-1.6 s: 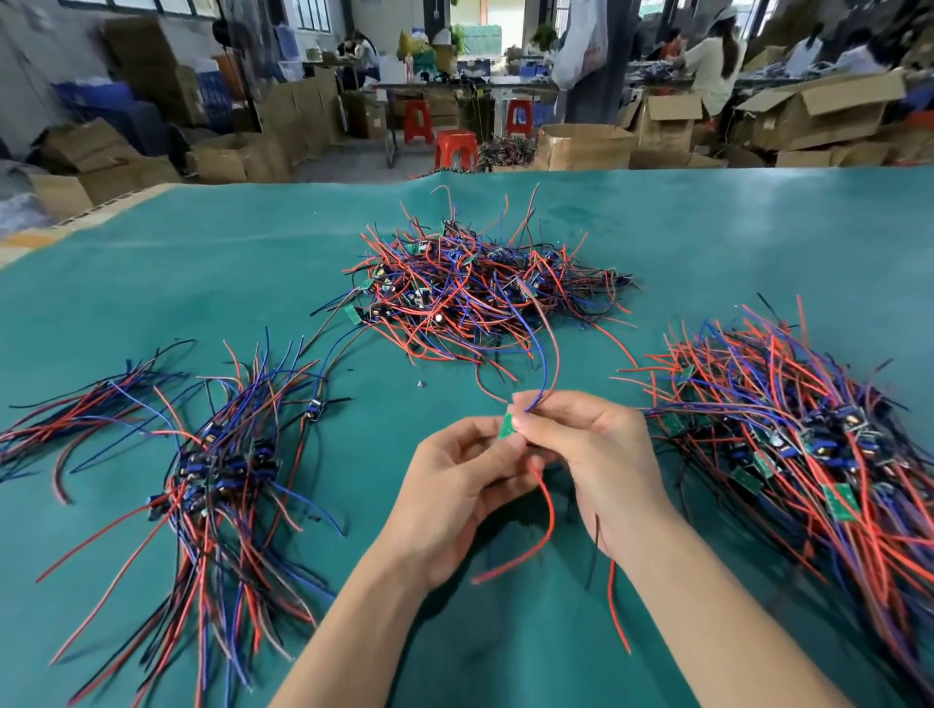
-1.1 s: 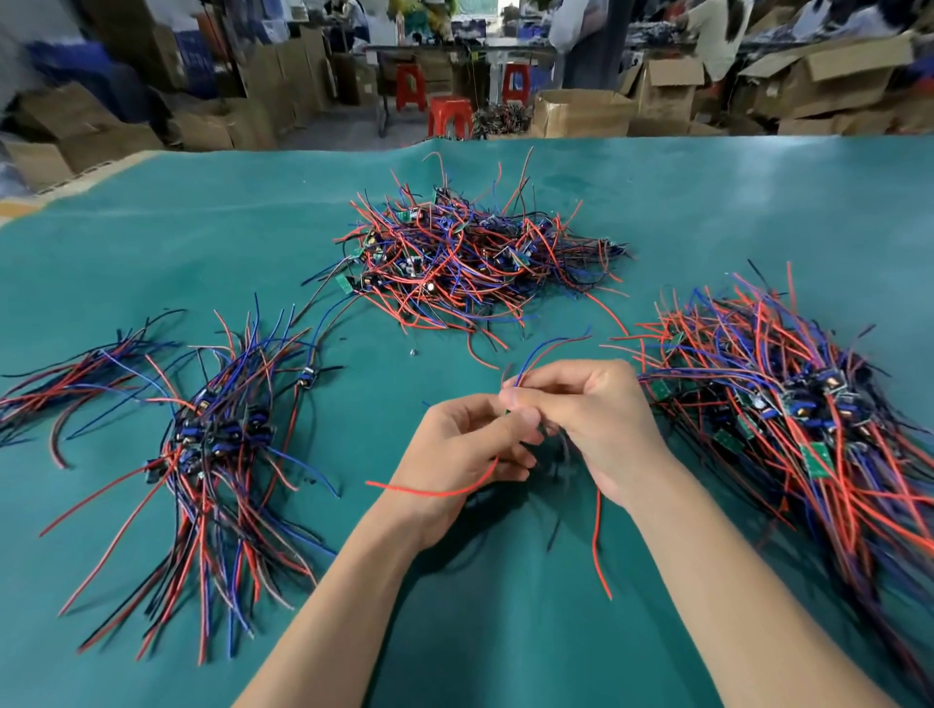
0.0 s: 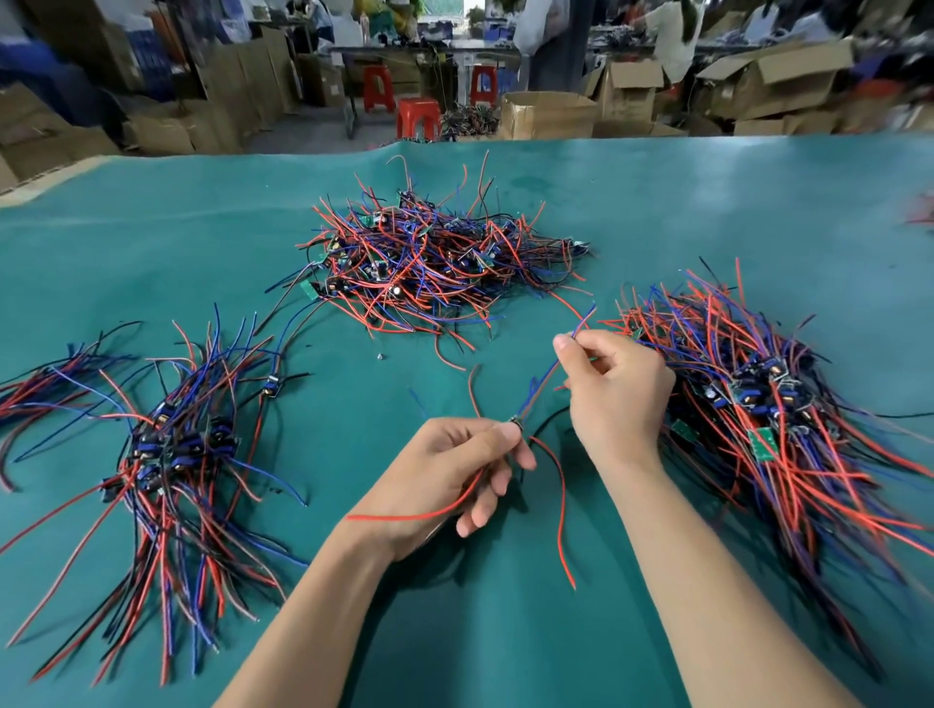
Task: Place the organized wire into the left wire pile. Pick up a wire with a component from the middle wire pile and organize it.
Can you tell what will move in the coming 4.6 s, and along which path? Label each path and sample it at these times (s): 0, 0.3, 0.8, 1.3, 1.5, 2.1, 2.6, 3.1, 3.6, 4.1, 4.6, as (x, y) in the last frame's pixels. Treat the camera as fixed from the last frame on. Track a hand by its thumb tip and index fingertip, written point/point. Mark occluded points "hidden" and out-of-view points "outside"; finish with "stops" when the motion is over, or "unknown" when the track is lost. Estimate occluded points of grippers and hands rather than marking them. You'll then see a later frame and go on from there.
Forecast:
small circuit board with red, black and blue wires: (515, 423) (522, 449) (462, 386) (485, 372) (532, 350) (532, 198) hidden hidden hidden hidden hidden
small circuit board with red, black and blue wires: hidden hidden hidden hidden hidden hidden hidden hidden (471, 238) (483, 326) (462, 392)
left hand: (518, 430)/(531, 468) (526, 459)/(538, 494) (469, 407)/(492, 393) (471, 408)/(486, 431) (496, 428)/(506, 456) (488, 443)/(506, 457) (493, 442)/(505, 450) (497, 437)/(504, 448) (496, 438)/(503, 448) (466, 381)/(487, 380) (460, 389)/(470, 397)
right hand: (563, 336)/(559, 352) (658, 328)/(650, 325) (453, 392)/(458, 398) (472, 378)/(484, 377) (517, 349)/(532, 357) (533, 189)/(536, 201) (363, 226)/(365, 239) (489, 275)/(475, 253) (476, 248)/(470, 238) (490, 343)/(489, 335) (501, 355)/(470, 358)

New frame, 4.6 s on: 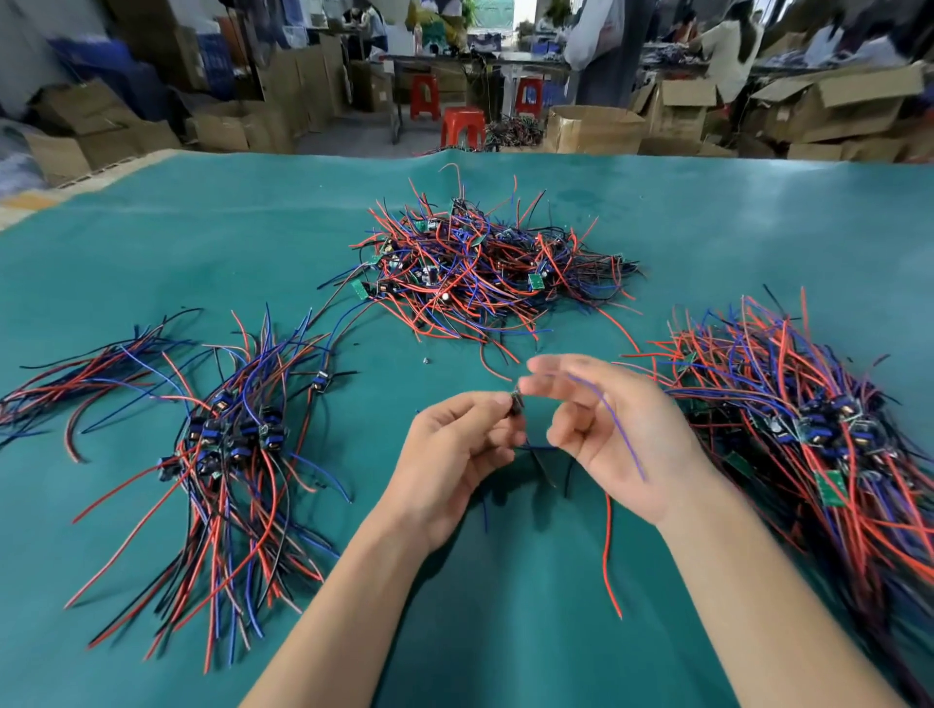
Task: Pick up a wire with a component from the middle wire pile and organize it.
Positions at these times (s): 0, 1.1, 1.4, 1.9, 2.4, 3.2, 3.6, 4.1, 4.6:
small circuit board with red, black and blue wires: (515, 403) (539, 436) (537, 433) (526, 401) (804, 349) hidden hidden hidden hidden
small circuit board with red, black and blue wires: hidden hidden hidden hidden hidden (554, 266) (526, 394) (516, 413) (532, 406)
left hand: (512, 400)/(523, 409) (540, 434)/(544, 454) (540, 425)/(537, 444) (537, 419)/(533, 419) (521, 416)/(533, 414) (509, 423)/(528, 420) (504, 386)/(526, 398) (527, 423)/(530, 411) (530, 415)/(511, 429)
right hand: (558, 369)/(527, 370) (582, 370)/(589, 396) (673, 326)/(665, 339) (530, 385)/(524, 405) (787, 355)/(817, 372) (566, 252)/(554, 261) (535, 385)/(515, 367) (522, 408)/(524, 373) (525, 392)/(531, 377)

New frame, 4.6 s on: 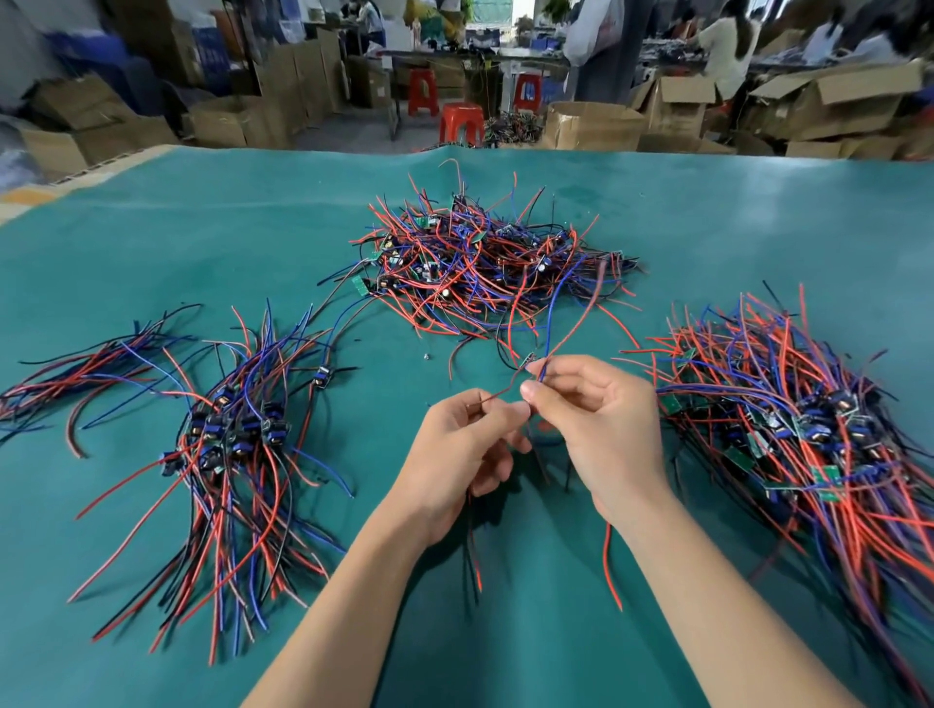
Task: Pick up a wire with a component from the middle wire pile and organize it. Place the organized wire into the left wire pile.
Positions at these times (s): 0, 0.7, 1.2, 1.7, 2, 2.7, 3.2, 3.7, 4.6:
small circuit board with red, black and blue wires: (531, 401) (534, 422) (547, 441) (512, 396) (521, 393) (582, 362) (789, 271) hidden hidden
small circuit board with red, black and pink wires: (530, 361) (530, 361) (530, 361) (530, 361) (530, 361) (530, 361) (530, 361) (530, 361) (544, 376)
left hand: (529, 410)/(510, 424) (531, 419)/(536, 454) (545, 438)/(542, 474) (503, 405)/(529, 404) (508, 406)/(538, 410) (533, 439)/(549, 469) (538, 457)/(552, 494) (522, 423)/(531, 454) (530, 418)/(537, 398)
right hand: (525, 387)/(530, 372) (555, 379)/(560, 382) (638, 357)/(637, 354) (577, 363)/(563, 388) (509, 398)/(527, 395) (569, 365)/(584, 362) (784, 259)/(789, 273) (602, 381)/(606, 363) (539, 398)/(538, 377)

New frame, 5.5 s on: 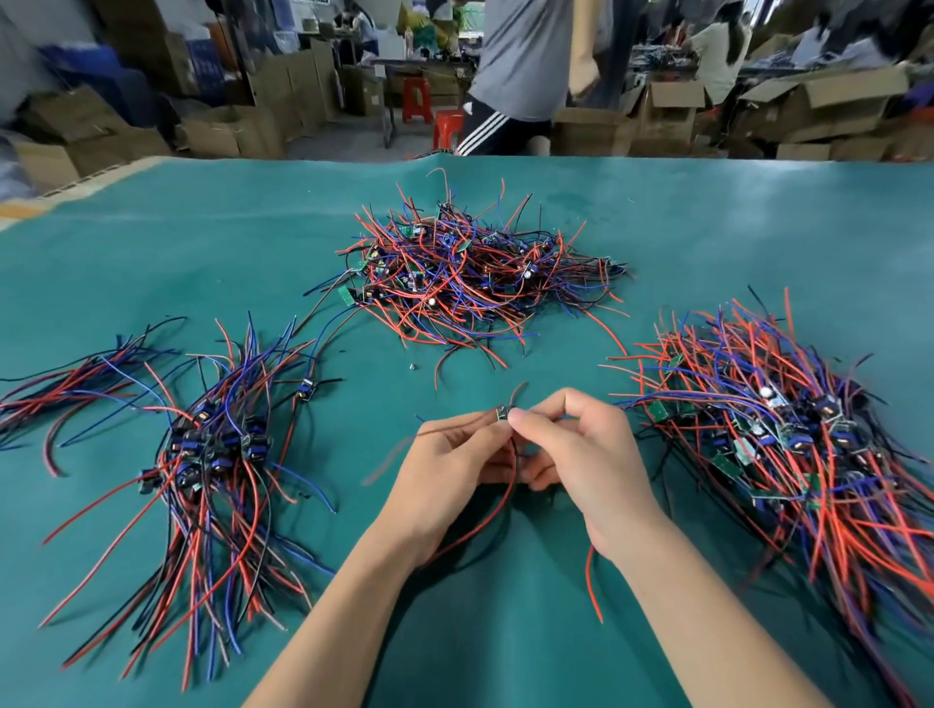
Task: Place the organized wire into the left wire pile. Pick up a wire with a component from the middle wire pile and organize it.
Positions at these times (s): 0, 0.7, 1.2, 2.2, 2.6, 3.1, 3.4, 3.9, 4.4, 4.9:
small circuit board with red, black and pink wires: (504, 415) (532, 430) (515, 407) (856, 325) hidden hidden hidden hidden hidden hidden
small circuit board with red, black and blue wires: hidden hidden hidden hidden hidden (551, 257) (611, 277) (506, 415) (519, 425) (535, 445)
left hand: (509, 425)/(532, 440) (517, 430)/(539, 456) (504, 420)/(527, 453) (517, 437)/(537, 456) (514, 441)/(532, 452) (507, 435)/(528, 445) (492, 419)/(513, 420) (499, 415)/(527, 417) (514, 418)/(534, 427) (539, 444)/(539, 467)
right hand: (510, 413)/(526, 429) (527, 404)/(527, 404) (628, 359)/(610, 378) (834, 332)/(836, 327) (567, 313)/(553, 300) (543, 250)/(539, 247) (615, 282)/(616, 263) (500, 444)/(517, 425) (517, 404)/(517, 417) (561, 383)/(560, 397)

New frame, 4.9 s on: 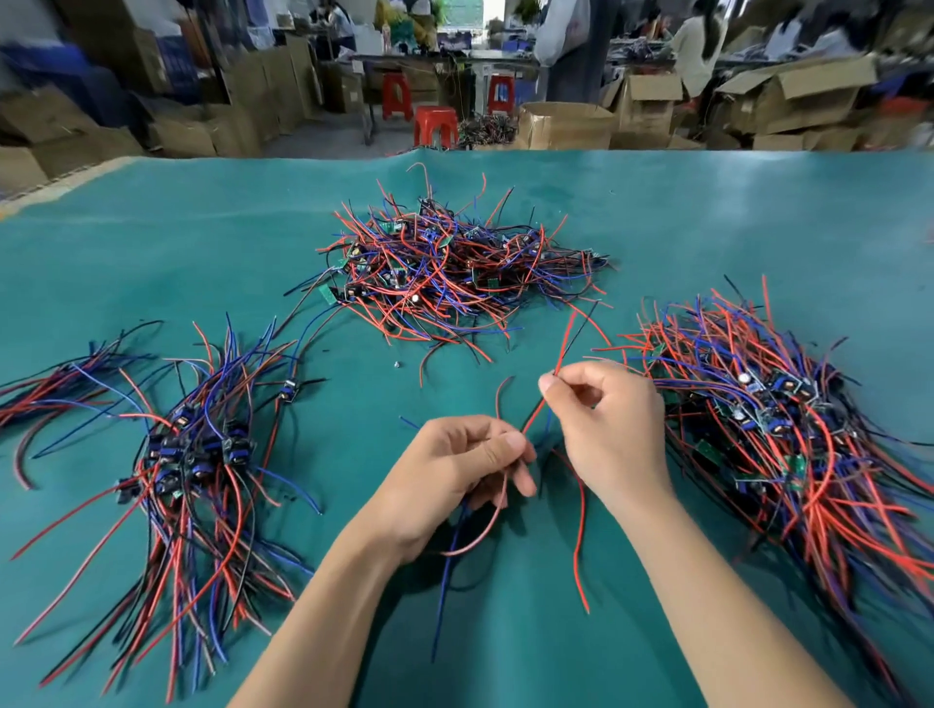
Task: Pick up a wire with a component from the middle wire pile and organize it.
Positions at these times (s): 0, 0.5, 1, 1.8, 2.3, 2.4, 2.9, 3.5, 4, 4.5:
small circuit board with red, black and blue wires: (521, 439) (532, 462) (503, 433) (518, 391) (635, 343) (640, 334) (719, 303) (803, 184) (614, 246) (638, 272)
left hand: (525, 438)/(526, 460) (536, 464)/(536, 482) (512, 460)/(522, 434) (508, 427)/(517, 454) (535, 470)/(542, 503) (535, 463)/(541, 497) (521, 443)/(532, 465) (513, 455)/(526, 463) (501, 403)/(543, 391) (514, 437)/(522, 435)
right hand: (546, 376)/(545, 390) (616, 356)/(610, 340) (604, 351)/(580, 354) (504, 403)/(513, 397) (624, 337)/(636, 349) (630, 334)/(638, 343) (729, 297)/(729, 304) (822, 155)/(821, 186) (624, 226)/(569, 245) (639, 251)/(613, 276)

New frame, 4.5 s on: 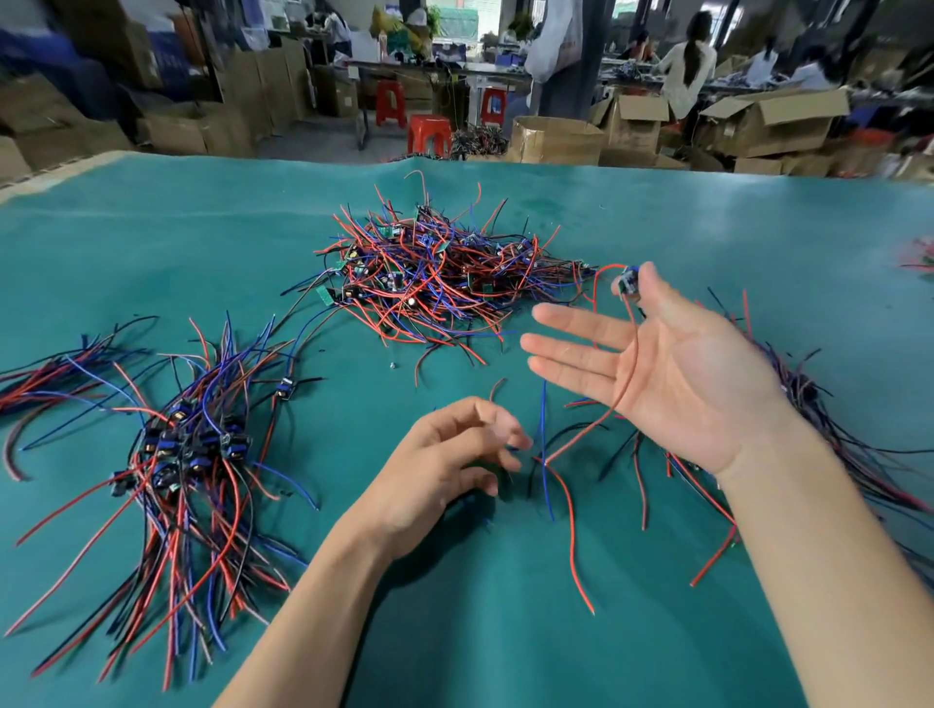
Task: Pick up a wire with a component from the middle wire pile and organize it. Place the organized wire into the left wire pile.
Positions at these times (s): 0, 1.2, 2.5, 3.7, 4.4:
small circuit board with red, black and blue wires: hidden hidden (507, 392) (526, 442) (490, 407)
left hand: (508, 437)/(515, 434) (497, 440)/(503, 431) (510, 424)/(515, 444) (525, 438)/(522, 476) (491, 428)/(505, 429)
right hand: (630, 264)/(605, 286) (473, 283)/(450, 284) (494, 407)/(482, 396) (591, 360)/(591, 363) (481, 404)/(483, 417)

